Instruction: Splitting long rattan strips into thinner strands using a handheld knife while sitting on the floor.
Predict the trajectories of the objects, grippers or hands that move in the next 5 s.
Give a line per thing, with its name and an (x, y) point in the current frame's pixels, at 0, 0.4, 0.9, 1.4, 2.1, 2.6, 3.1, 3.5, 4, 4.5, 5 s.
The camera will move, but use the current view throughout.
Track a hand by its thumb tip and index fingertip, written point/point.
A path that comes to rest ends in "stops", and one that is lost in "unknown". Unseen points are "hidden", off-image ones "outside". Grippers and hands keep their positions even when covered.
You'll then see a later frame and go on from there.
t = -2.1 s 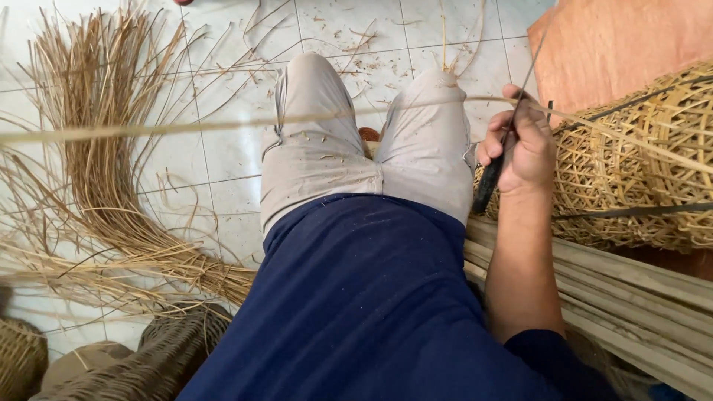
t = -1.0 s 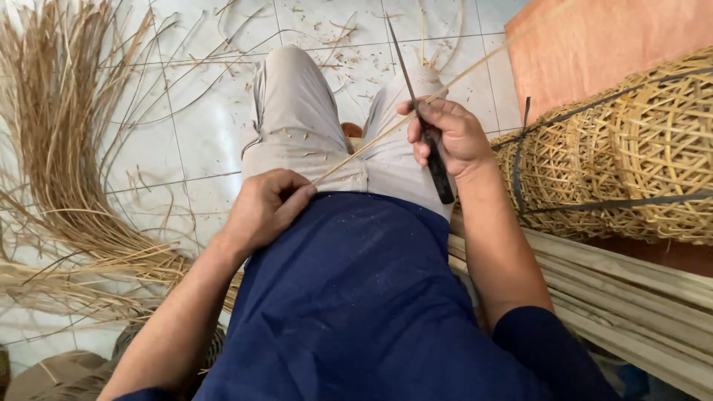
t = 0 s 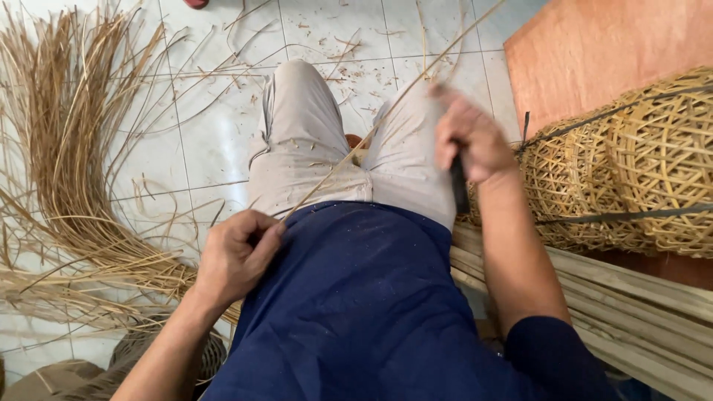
black-handled knife: (451, 128) (469, 101) (398, 162) (353, 181) (427, 150) (489, 85) (404, 152) (354, 180) (486, 93) (402, 137) (363, 186)
long rattan strip: (356, 150) (360, 167) (378, 154) (359, 161) (329, 153) (379, 127) (377, 140) (357, 157) (349, 149) (363, 154) (334, 153)
left hand: (281, 230)/(279, 235) (278, 242)/(277, 243) (340, 187)/(339, 188) (327, 190)/(328, 194) (279, 229)/(279, 230) (255, 235)/(258, 241) (334, 183)/(334, 186) (328, 187)/(326, 188) (262, 240)/(261, 242) (312, 215)/(310, 212) (305, 195)/(306, 194)
right hand: (446, 121)/(430, 88) (460, 104)/(454, 71) (402, 165)/(384, 138) (365, 194)/(344, 164) (424, 141)/(402, 114) (491, 58)/(482, 38) (401, 154)/(387, 119) (364, 191)/(344, 160) (484, 82)/(474, 43) (405, 150)/(392, 117) (375, 193)/(353, 163)

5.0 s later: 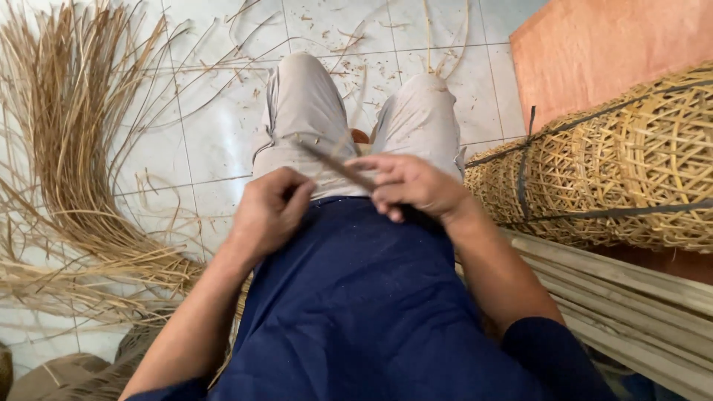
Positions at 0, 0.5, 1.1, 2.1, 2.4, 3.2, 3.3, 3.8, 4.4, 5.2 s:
black-handled knife: (365, 183) (393, 166) (464, 102) (485, 113) (382, 173) (428, 126) (460, 96) (367, 167) (373, 163) (395, 123)
long rattan strip: (336, 149) (360, 143) (368, 153) (344, 127) (371, 157) (365, 147) (365, 146) (348, 167) (348, 117) (368, 137)
left hand: (307, 191)/(307, 190) (322, 186)/(321, 187) (282, 234)/(282, 234) (258, 215)/(257, 216) (340, 185)/(339, 183) (300, 224)/(296, 223) (281, 236)/(279, 237) (318, 207)/(316, 204) (310, 182)/(307, 180) (314, 181)/(316, 183)
right hand: (377, 190)/(356, 160) (390, 158)/(374, 127) (457, 106)/(442, 74) (486, 109)/(470, 83) (385, 175)/(368, 149) (421, 127)/(412, 88) (459, 93)/(448, 53) (376, 178)/(353, 148) (384, 174)/(364, 143) (394, 142)/(383, 107)

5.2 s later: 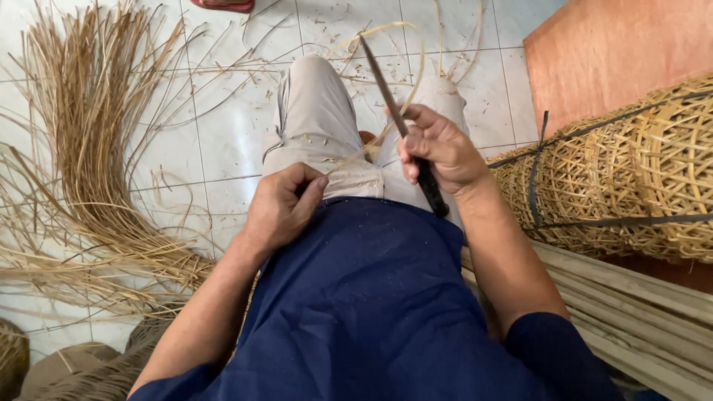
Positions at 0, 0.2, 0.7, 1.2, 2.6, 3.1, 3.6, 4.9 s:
black-handled knife: (403, 128) (351, 182) (486, 92) (391, 172) (538, 90) (378, 170) (360, 179) (358, 174)
long rattan strip: (377, 141) (364, 158) (389, 132) (383, 154) (399, 172) (386, 151) (366, 157) (362, 151)
left hand: (322, 185)/(324, 187) (338, 181)/(333, 184) (268, 223)/(269, 226) (343, 175)/(338, 177) (252, 224)/(250, 233) (353, 176)/(351, 177) (339, 185)/(336, 187) (333, 183)/(332, 186)
right hand: (402, 147)/(392, 112) (367, 189)/(347, 156) (481, 85)/(470, 49) (395, 182)/(374, 145) (541, 87)/(532, 58) (385, 177)/(369, 147) (369, 187)/(352, 159) (367, 186)/(348, 154)

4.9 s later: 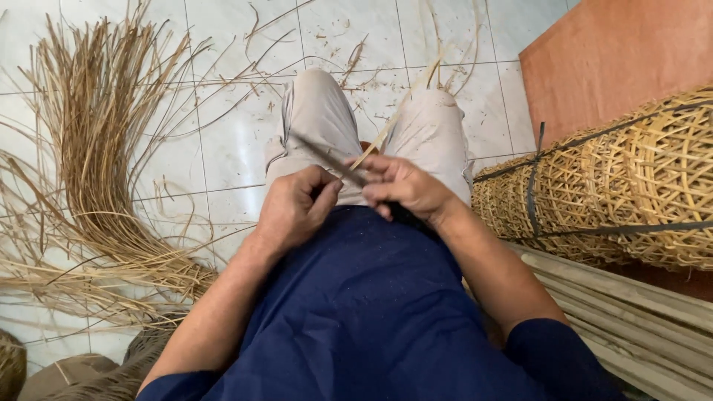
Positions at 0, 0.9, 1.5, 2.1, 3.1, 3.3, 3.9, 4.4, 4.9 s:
black-handled knife: (359, 179) (397, 153) (417, 131) (370, 177) (408, 156) (371, 184) (383, 178) (376, 172) (481, 104)
long rattan strip: (362, 157) (364, 159) (367, 161) (376, 163) (366, 146) (371, 162) (332, 158) (370, 157) (372, 157)
left hand: (334, 188)/(333, 191) (335, 185)/(336, 188) (320, 214)/(318, 216) (339, 195)/(341, 196) (304, 216)/(304, 217) (330, 208)/(331, 211) (312, 201)/(311, 202) (329, 194)/(329, 200) (289, 226)/(289, 232)
right hand: (367, 191)/(348, 160) (397, 158)/(386, 133) (416, 142)/(408, 108) (381, 186)/(363, 158) (410, 162)/(391, 128) (378, 193)/(362, 162) (401, 194)/(376, 167) (380, 182)/(362, 148) (473, 109)/(464, 74)

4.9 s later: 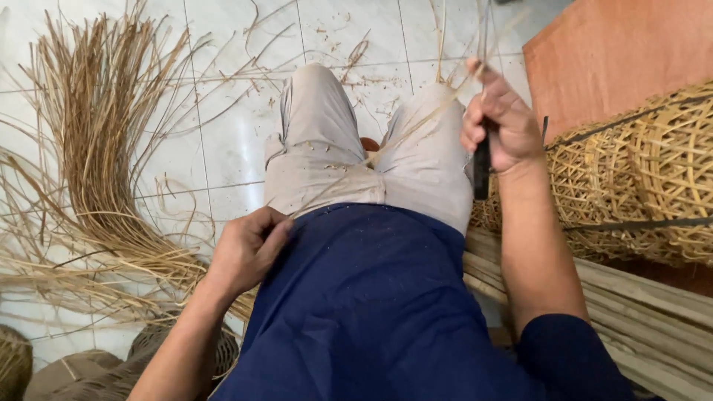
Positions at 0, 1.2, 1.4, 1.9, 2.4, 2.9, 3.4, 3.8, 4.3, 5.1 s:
black-handled knife: (483, 100) (396, 163) (419, 140) (458, 128) (376, 195) (505, 130) (407, 170) (446, 133) (409, 162) (395, 142)
long rattan strip: (373, 156) (378, 161) (379, 158) (355, 196) (393, 183) (398, 168) (400, 170) (389, 163) (382, 163) (359, 139)
left hand: (291, 225)/(291, 231) (345, 193)/(346, 193) (331, 199)/(334, 202) (312, 228)/(313, 230) (367, 202)/(364, 204) (305, 236)/(307, 237) (366, 194)/(366, 194) (329, 209)/(331, 213) (343, 206)/(340, 208) (323, 163)/(320, 163)
right hand: (475, 106)/(466, 70) (401, 172)/(385, 139) (416, 157)/(401, 120) (449, 139)/(443, 99) (391, 210)/(371, 177) (499, 126)/(494, 95) (412, 182)/(398, 151) (446, 136)/(432, 116) (409, 169)/(396, 140) (396, 148)/(384, 121)

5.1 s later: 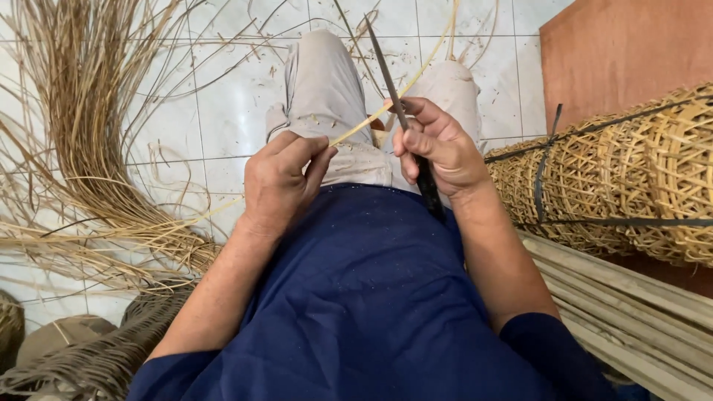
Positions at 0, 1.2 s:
black-handled knife: (404, 125) (439, 167)
long rattan strip: (368, 120) (342, 124)
left hand: (328, 145)/(325, 144) (314, 115)/(323, 110)
right hand: (406, 132)/(394, 102) (429, 202)/(409, 144)

